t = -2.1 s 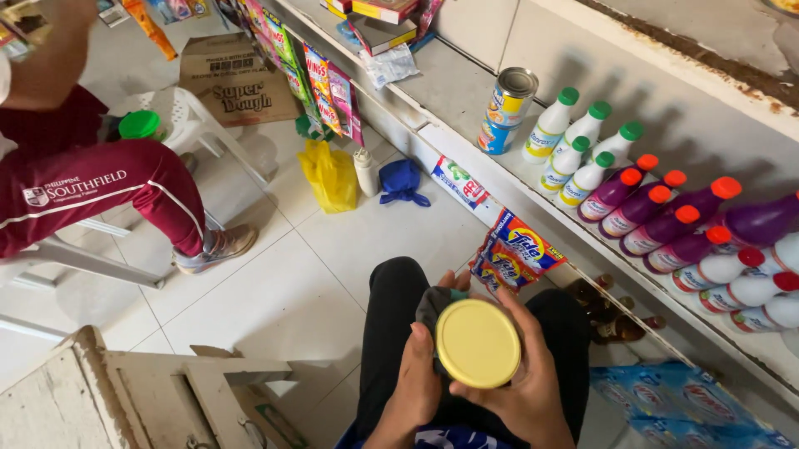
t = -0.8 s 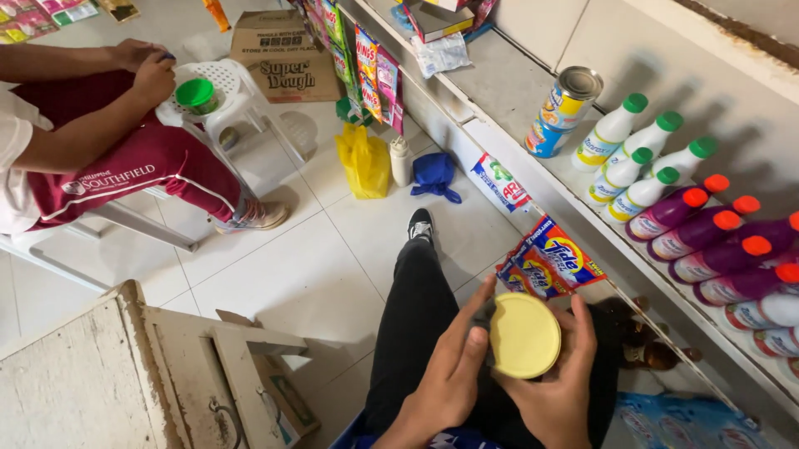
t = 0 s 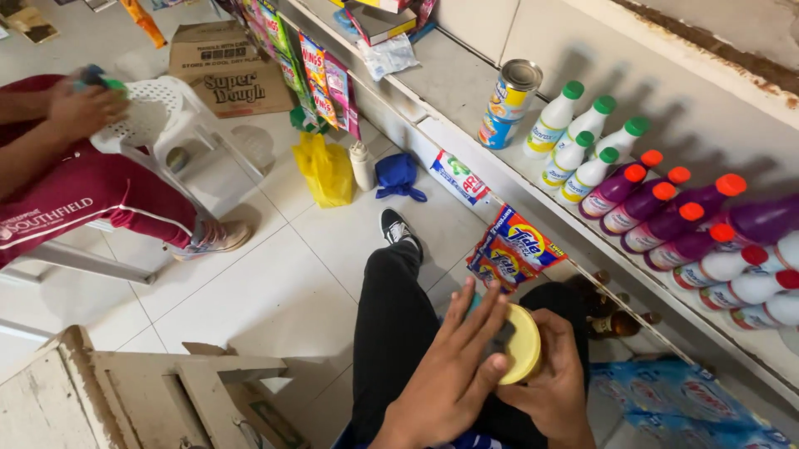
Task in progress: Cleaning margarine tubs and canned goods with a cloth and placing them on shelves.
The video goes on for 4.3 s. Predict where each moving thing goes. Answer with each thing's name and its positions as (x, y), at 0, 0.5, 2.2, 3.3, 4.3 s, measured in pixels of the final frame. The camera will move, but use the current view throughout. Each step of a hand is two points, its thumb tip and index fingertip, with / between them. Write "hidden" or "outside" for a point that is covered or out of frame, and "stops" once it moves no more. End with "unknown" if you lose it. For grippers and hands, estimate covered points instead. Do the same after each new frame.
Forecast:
yellow margarine tub: (517, 344) (506, 334) (507, 316) (507, 316) (527, 325)
teal, grey and blue striped cloth: (492, 327) (474, 329) (476, 313) (475, 297) (515, 311)
left hand: (506, 357)/(508, 300) (499, 355)/(509, 318) (476, 330)/(485, 312) (478, 322)/(480, 289) (514, 350)/(518, 312)
right hand: (497, 386)/(529, 318) (484, 379)/(515, 316) (527, 328)/(498, 302) (509, 322)/(507, 287) (525, 331)/(527, 296)

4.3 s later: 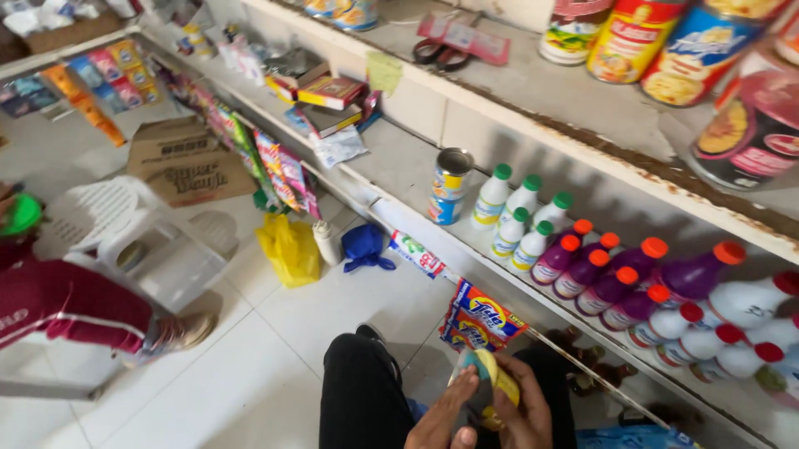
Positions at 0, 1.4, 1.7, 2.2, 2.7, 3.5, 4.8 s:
yellow margarine tub: (494, 389) (475, 393) (483, 366) (468, 374) (488, 367) (445, 386) (472, 373)
teal, grey and blue striped cloth: (472, 384) (450, 361) (454, 366) (446, 383) (451, 385) (443, 391) (434, 380)
left hand: (473, 427)/(477, 382) (455, 389)/(450, 339) (460, 400)/(452, 346) (445, 414)/(441, 348) (430, 394)/(455, 351) (433, 394)/(449, 359) (422, 381)/(427, 339)
right hand: (493, 396)/(491, 358) (471, 398)/(469, 358) (478, 377)/(479, 341) (459, 393)/(458, 353) (514, 370)/(493, 335) (444, 430)/(458, 359) (450, 414)/(493, 337)

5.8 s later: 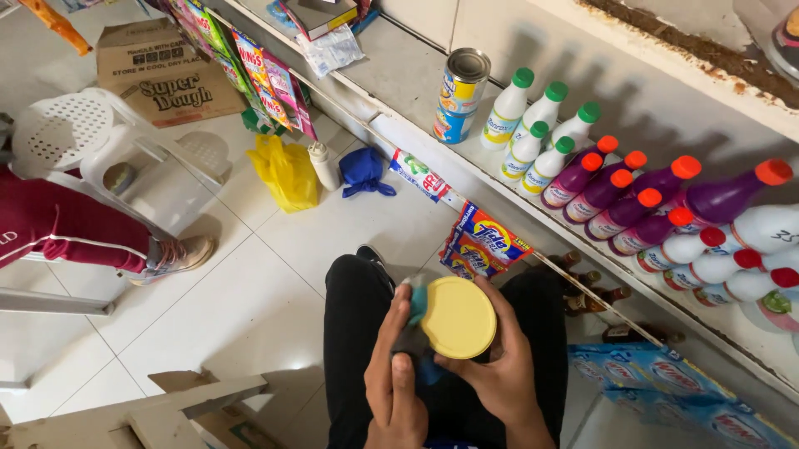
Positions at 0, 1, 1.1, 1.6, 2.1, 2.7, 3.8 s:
yellow margarine tub: (458, 318) (460, 315) (463, 318) (463, 328) (468, 332) (465, 337) (466, 339)
teal, grey and blue striped cloth: (417, 327) (460, 333) (451, 335) (455, 344) (445, 343) (449, 343) (456, 348)
left hand: (407, 355)/(413, 303) (475, 358)/(462, 305) (469, 354)/(454, 301) (465, 369)/(457, 320) (454, 357)/(446, 314) (460, 365)/(453, 322) (462, 376)/(459, 330)
right hand: (437, 363)/(478, 282) (461, 349)/(481, 287) (455, 354)/(477, 289) (449, 367)/(482, 298) (452, 369)/(493, 300) (450, 371)/(483, 306) (451, 373)/(489, 308)

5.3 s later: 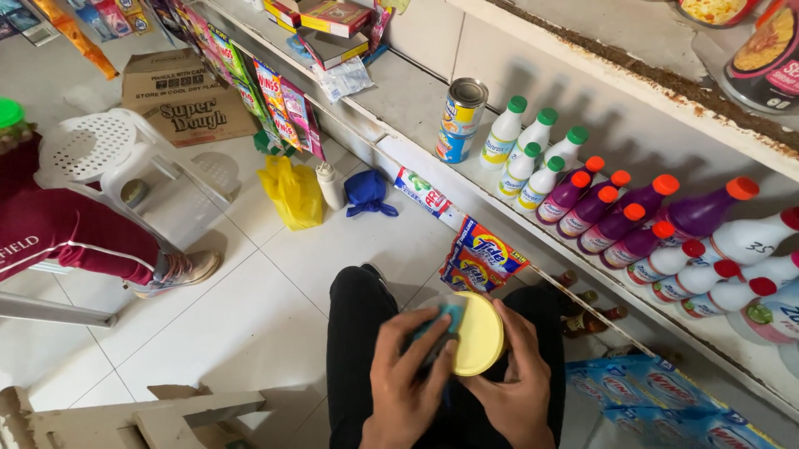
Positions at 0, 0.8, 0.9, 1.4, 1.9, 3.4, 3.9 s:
teal, grey and blue striped cloth: (441, 327) (407, 326) (405, 323) (394, 314) (394, 319) (457, 341) (490, 331)
left hand: (459, 350)/(452, 320) (384, 320)/(390, 305) (382, 320)/(388, 303) (371, 304)/(388, 284) (372, 308)/(399, 289) (468, 362)/(469, 329) (498, 366)/(472, 304)
right hand: (457, 367)/(498, 305) (448, 363)/(489, 299) (447, 364)/(485, 299) (450, 368)/(497, 300) (451, 367)/(500, 300) (461, 364)/(491, 307) (478, 355)/(495, 315)

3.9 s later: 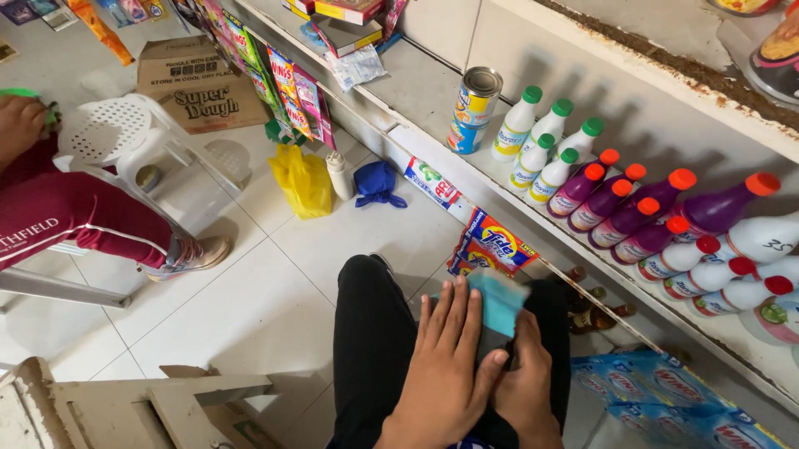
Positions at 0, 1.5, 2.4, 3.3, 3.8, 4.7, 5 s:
yellow margarine tub: hidden (542, 348) (552, 363) (491, 340) (509, 345) (492, 340) (491, 335)
teal, grey and blue striped cloth: (496, 319) (509, 332) (507, 338) (464, 343) (478, 325) (447, 338) (447, 332)
left hand: (503, 354)/(478, 292) (497, 391)/(507, 334) (491, 397)/(508, 343) (439, 355)/(467, 308) (454, 375)/(475, 319) (457, 416)/(453, 308) (459, 402)/(451, 302)
right hand: (483, 344)/(500, 305) (555, 354)/(536, 308) (596, 357)/(541, 334) (480, 373)/(510, 341) (505, 378)/(522, 319) (475, 375)/(504, 311) (473, 374)/(501, 308)

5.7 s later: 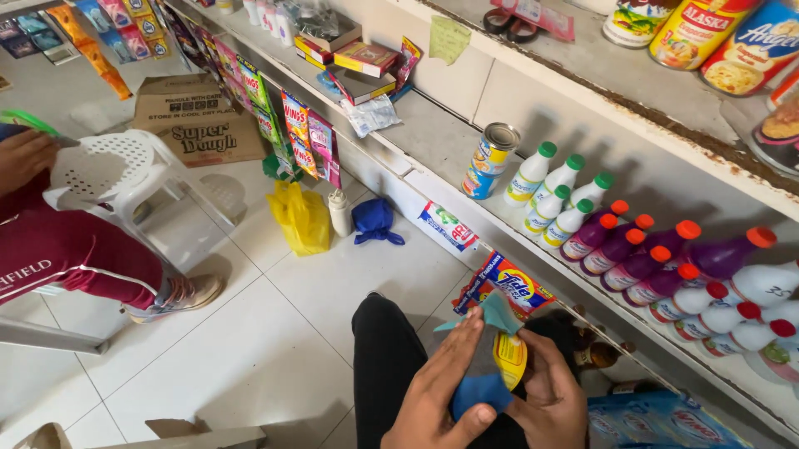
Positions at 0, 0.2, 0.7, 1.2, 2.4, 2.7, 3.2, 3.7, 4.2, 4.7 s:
yellow margarine tub: (508, 357) (502, 351) (505, 345) (547, 335) (548, 336) (533, 341) (488, 352) (502, 363) (512, 365) (533, 389)
teal, grey and blue striped cloth: (482, 355) (473, 347) (486, 337) (547, 331) (545, 333) (518, 341) (465, 354) (480, 349) (490, 367) (525, 373)
left hand: (496, 408)/(487, 327) (484, 396)/(476, 319) (499, 382)/(487, 314) (553, 365)/(542, 301) (549, 368)/(533, 305) (520, 373)/(507, 312) (476, 384)/(465, 317) (490, 392)/(488, 342) (496, 398)/(496, 338) (513, 433)/(534, 381)
right hand: (496, 399)/(519, 333) (490, 393)/(513, 327) (495, 383)/(516, 321) (544, 369)/(556, 312) (557, 372)/(553, 309) (536, 380)/(534, 312) (482, 399)/(504, 325) (478, 392)/(512, 326) (488, 399)/(523, 333) (503, 404)/(540, 350)

